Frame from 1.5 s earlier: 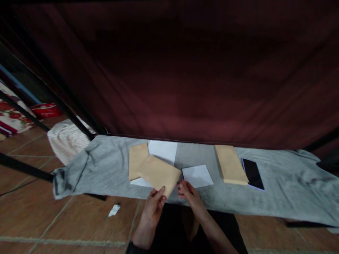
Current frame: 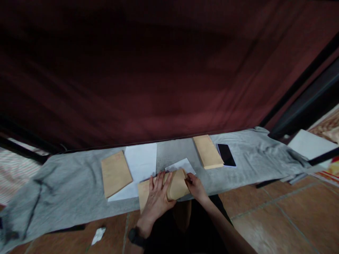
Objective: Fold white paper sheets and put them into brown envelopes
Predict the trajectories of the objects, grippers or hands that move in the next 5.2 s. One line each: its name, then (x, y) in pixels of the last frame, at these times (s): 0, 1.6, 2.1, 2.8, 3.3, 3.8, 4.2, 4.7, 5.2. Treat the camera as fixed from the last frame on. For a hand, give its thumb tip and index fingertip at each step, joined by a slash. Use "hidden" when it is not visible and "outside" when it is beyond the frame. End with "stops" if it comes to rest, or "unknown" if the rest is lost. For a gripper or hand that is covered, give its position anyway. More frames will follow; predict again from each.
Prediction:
brown envelope: (163, 190) (176, 200) (171, 200) (152, 191) (152, 191) (151, 191) (151, 193) (151, 193) (158, 190)
folded white paper: (181, 166) (181, 166) (181, 166) (180, 170) (179, 170) (189, 164) (186, 172) (187, 175) (183, 174)
left hand: (171, 198)/(171, 174) (166, 209)/(179, 188) (166, 209)/(181, 192) (154, 198)/(155, 176) (154, 199)/(154, 177) (155, 199)/(154, 177) (155, 200)/(155, 179) (155, 200)/(156, 179) (161, 196)/(161, 176)

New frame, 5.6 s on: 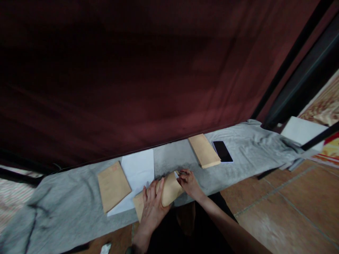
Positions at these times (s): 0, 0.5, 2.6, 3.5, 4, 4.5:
brown envelope: (158, 196) (160, 195) (173, 164) (172, 166) stops
left hand: (164, 200)/(163, 180) (167, 199)/(165, 179) (172, 179)/(168, 174) (169, 188)/(166, 177) (167, 184)/(169, 176) (173, 157)/(174, 150)
right hand: (179, 179)/(176, 181) (179, 180)/(176, 182) (182, 176)/(185, 176) (185, 181)/(182, 170) (181, 185)/(177, 176) (180, 185)/(176, 176)

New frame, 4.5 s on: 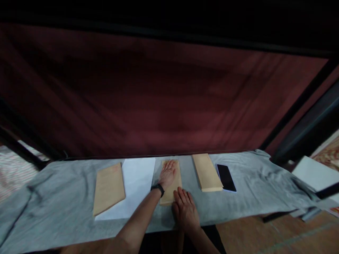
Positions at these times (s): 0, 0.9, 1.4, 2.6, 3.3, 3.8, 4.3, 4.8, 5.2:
left hand: (175, 171)/(176, 163) (177, 192)/(179, 181) (176, 218)/(176, 198) (176, 216)/(177, 198) (178, 174)/(179, 166) (177, 189)/(180, 177) (167, 207)/(170, 199) (165, 202)/(170, 197) (164, 208)/(170, 200)
right hand: (176, 204)/(174, 192) (176, 204)/(176, 194) (179, 199)/(175, 190) (176, 197)/(175, 184) (177, 211)/(176, 193) (177, 211)/(176, 195) (181, 206)/(176, 199) (178, 205)/(173, 198) (176, 214)/(173, 202)

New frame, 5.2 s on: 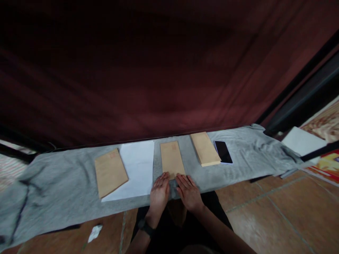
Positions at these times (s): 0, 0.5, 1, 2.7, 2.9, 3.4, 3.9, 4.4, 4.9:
left hand: (167, 184)/(171, 177) (177, 190)/(178, 178) (168, 185)/(170, 179) (173, 177)/(172, 182) (169, 179)/(170, 183) (181, 158)/(181, 150) (183, 156)/(182, 149) (183, 181)/(185, 170) (185, 195)/(184, 179)
right hand: (178, 188)/(175, 178) (182, 188)/(177, 178) (181, 186)/(177, 177) (184, 178)/(180, 181) (181, 185)/(177, 176) (180, 187)/(177, 176) (184, 186)/(178, 177) (187, 184)/(180, 178) (182, 178)/(178, 168)

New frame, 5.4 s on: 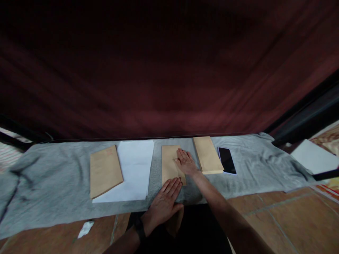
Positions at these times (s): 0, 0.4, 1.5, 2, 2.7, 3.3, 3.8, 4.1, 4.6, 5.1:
brown envelope: (173, 165) (172, 166) (173, 165) (173, 164) (173, 165) (173, 166) (173, 163) (167, 155) (174, 165) (175, 165)
left hand: (182, 206)/(184, 185) (183, 206)/(183, 185) (182, 165)/(184, 154) (180, 173)/(181, 162) (174, 202)/(175, 186) (170, 201)/(171, 187) (173, 188)/(173, 183) (169, 177)/(171, 176) (179, 184)/(178, 185) (175, 198)/(177, 184)
right hand: (176, 160)/(177, 151) (179, 169)/(178, 159) (183, 196)/(180, 182) (183, 196)/(180, 182) (185, 195)/(181, 184) (184, 196)/(180, 184) (186, 181)/(182, 177) (181, 178)/(178, 172) (181, 194)/(178, 181) (180, 198)/(177, 183)

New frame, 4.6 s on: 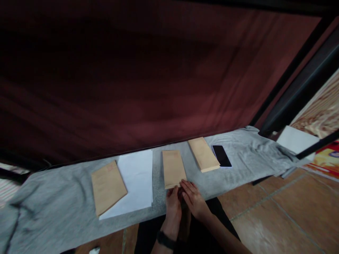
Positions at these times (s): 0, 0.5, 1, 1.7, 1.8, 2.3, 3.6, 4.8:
left hand: (181, 186)/(180, 187) (180, 199)/(180, 186) (175, 202)/(173, 186) (184, 177)/(184, 168) (182, 170)/(182, 162) (181, 166)/(178, 158) (185, 204)/(181, 185) (177, 203)/(171, 187)

